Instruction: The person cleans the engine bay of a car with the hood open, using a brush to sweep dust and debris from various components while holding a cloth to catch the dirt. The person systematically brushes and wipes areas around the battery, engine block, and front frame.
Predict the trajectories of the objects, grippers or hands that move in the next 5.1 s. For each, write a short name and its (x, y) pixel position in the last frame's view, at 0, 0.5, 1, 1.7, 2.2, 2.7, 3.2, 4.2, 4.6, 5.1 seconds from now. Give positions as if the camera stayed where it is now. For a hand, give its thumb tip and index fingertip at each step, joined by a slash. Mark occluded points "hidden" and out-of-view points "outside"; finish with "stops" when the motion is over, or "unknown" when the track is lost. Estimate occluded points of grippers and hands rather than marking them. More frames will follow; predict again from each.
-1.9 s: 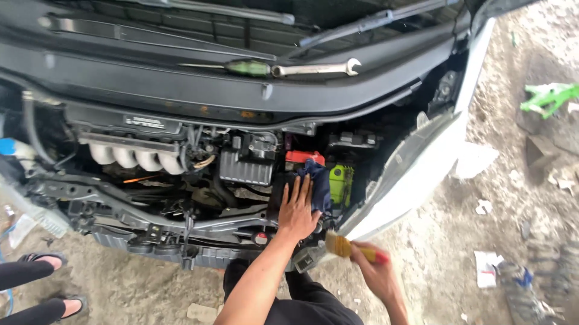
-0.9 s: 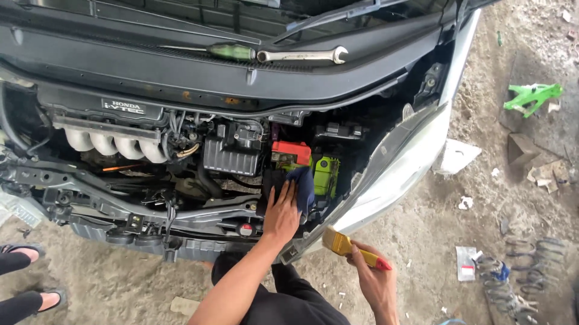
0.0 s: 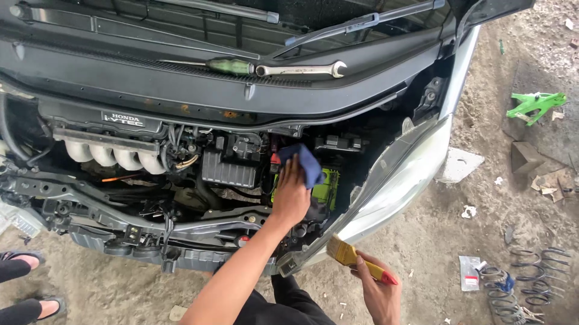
dark blue cloth: (304, 163) (302, 164) (307, 161) (299, 153) (309, 159) (308, 154) (302, 154) (291, 201) (289, 172) (301, 181)
yellow paintbrush with red tip: (359, 260) (358, 256) (354, 256) (360, 255) (357, 257) (361, 256) (345, 197) (326, 207) (333, 194) (345, 198)
left hand: (306, 182)/(306, 162) (307, 181)/(295, 157) (301, 177)/(304, 156) (304, 166)/(285, 147) (308, 176)/(309, 154) (307, 173)/(308, 155) (306, 171)/(302, 157) (289, 222)/(292, 205) (296, 177)/(291, 155) (306, 203)/(305, 187)
right hand: (358, 259)/(355, 252) (358, 254)/(353, 250) (354, 255)/(350, 250) (359, 253)/(356, 247) (357, 256)/(352, 250) (361, 254)/(357, 249) (338, 199)/(340, 189) (314, 210)/(315, 205) (324, 197)/(325, 192) (340, 198)/(339, 190)

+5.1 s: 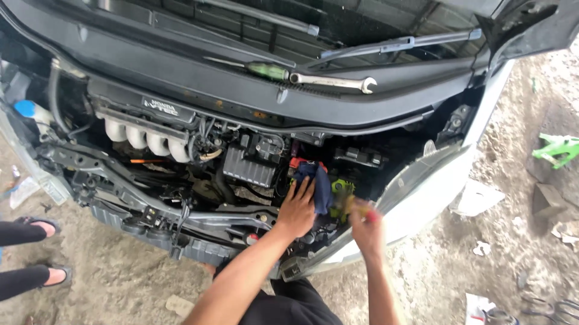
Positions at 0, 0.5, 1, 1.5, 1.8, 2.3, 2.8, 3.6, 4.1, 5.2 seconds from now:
dark blue cloth: (316, 186) (317, 185) (243, 229) (253, 230) (210, 213) (188, 217) (179, 212) (178, 207) stops
yellow paintbrush with red tip: (357, 209) (339, 216) (304, 190) (298, 182) (281, 187) (287, 185) (261, 194) (251, 181) (242, 173) (216, 168)
left hand: (317, 207)/(318, 192) (309, 200)/(317, 192) (235, 234)/(238, 225) (239, 216)/(244, 213) (205, 206)/(211, 204) (183, 210)/(194, 213) (174, 204)/(181, 202) stops
right hand: (352, 207)/(352, 199) (330, 216)/(331, 210) (300, 191)/(297, 196) (293, 183)/(295, 178) (271, 181)/(274, 192) (283, 189)/(287, 179) (256, 197)/(260, 190) (252, 198)/(244, 178) (245, 187)/(235, 169) (221, 187)/(209, 164)

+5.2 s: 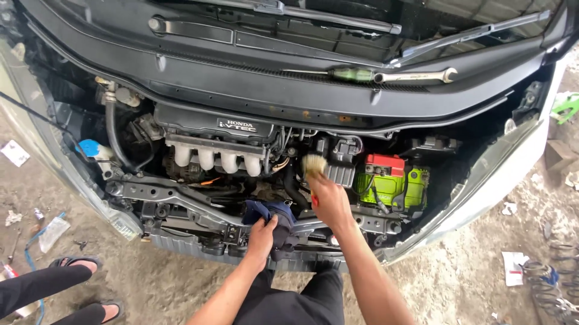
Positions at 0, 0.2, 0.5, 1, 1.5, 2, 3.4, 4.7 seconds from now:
dark blue cloth: (274, 220) (273, 219) (275, 220) (272, 221) (270, 219) (269, 216) (258, 221) (265, 225)
yellow paintbrush with red tip: (314, 179) (318, 176) (319, 175) (335, 152) (336, 155) (320, 149) (327, 214) (342, 205)
left hand: (275, 216)/(278, 216) (275, 215)/(279, 213) (276, 216)/(279, 216) (271, 217)/(275, 218) (268, 217)/(273, 221) (270, 214)/(274, 217) (252, 222)/(257, 221) (263, 228)/(255, 242)
right hand: (321, 196)/(306, 176) (323, 192)/(311, 167) (325, 187)/(312, 171) (335, 157)/(333, 149) (334, 157)/(330, 150) (319, 151)/(319, 147) (322, 218)/(326, 215) (335, 201)/(340, 199)

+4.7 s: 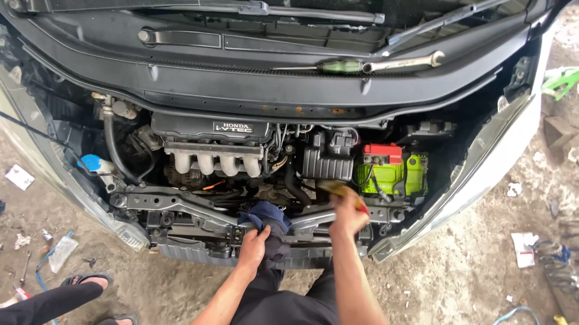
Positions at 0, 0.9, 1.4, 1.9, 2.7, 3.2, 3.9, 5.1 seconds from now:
dark blue cloth: (271, 223) (274, 222) (273, 221) (283, 183) (336, 140) (300, 161) (305, 162) (352, 169)
yellow paintbrush with red tip: (345, 196) (373, 173) (342, 154) (353, 167) (387, 217) (360, 177) (359, 179) (398, 199)
left hand: (268, 227)/(261, 241) (272, 223)/(278, 230) (271, 222)/(271, 235) (294, 187)/(297, 187) (336, 150)/(326, 133) (313, 164)/(302, 156) (317, 168)/(306, 155) (344, 189)/(351, 166)
right hand: (338, 194)/(342, 191) (366, 178)/(361, 169) (346, 162)/(337, 152) (350, 176)/(345, 168) (380, 219)/(380, 211) (351, 183)/(350, 176) (352, 184)/(349, 177) (396, 198)/(393, 192)

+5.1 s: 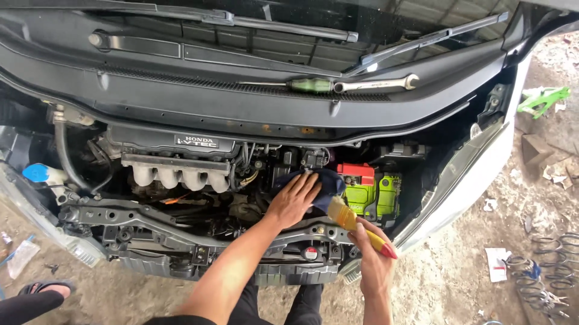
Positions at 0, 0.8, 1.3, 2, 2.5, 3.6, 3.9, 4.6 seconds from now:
dark blue cloth: (321, 187) (313, 199) (294, 163) (288, 159) (294, 165) (316, 236) (311, 239) (298, 238)
yellow paintbrush with red tip: (360, 227) (360, 232) (350, 224) (342, 227) (344, 241) (351, 236) (356, 227) (356, 224)
left hand: (312, 207)/(320, 184) (293, 205)/(328, 198) (294, 175)/(283, 156) (282, 176)/(277, 161) (286, 182)/(285, 161) (315, 250)/(321, 230) (307, 253)/(310, 231) (294, 251)/(294, 231)
right hand: (358, 227)/(357, 219) (361, 230)/(361, 224) (348, 223)/(349, 216) (342, 226)/(343, 218) (344, 239)/(342, 233) (346, 240)/(343, 231) (351, 240)/(346, 229) (352, 225)/(349, 219)

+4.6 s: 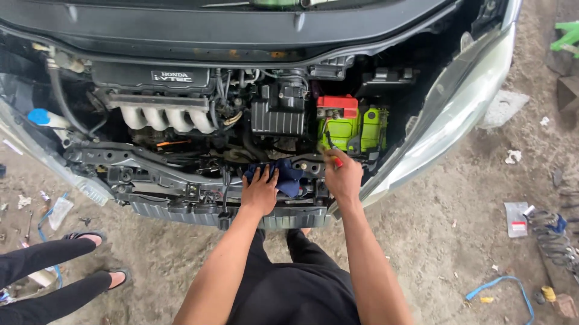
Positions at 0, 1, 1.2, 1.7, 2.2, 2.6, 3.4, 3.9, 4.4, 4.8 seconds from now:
dark blue cloth: (280, 177) (260, 188) (261, 186) (260, 186) (262, 185) (270, 177) (308, 161) (305, 163) (291, 175) (289, 176)
yellow paintbrush with red tip: (332, 158) (271, 171) (285, 165) (285, 157) (286, 162) (325, 182) (346, 191) (342, 190) (340, 189) (324, 196)
left hand: (276, 189)/(277, 171) (258, 199)/(259, 181) (257, 198)/(258, 181) (257, 199)/(258, 182) (258, 199)/(258, 182) (268, 189)/(266, 174) (307, 170)/(305, 160) (303, 173)/(302, 162) (284, 190)/(287, 172) (282, 192)/(285, 175)
right hand: (328, 159)/(325, 153) (269, 175)/(269, 175) (283, 172)/(281, 173) (282, 166)/(280, 164) (280, 167)/(275, 160) (321, 186)/(317, 178) (338, 191)/(337, 185) (331, 194)/(331, 186) (333, 195)/(332, 185) (316, 201)/(316, 191)

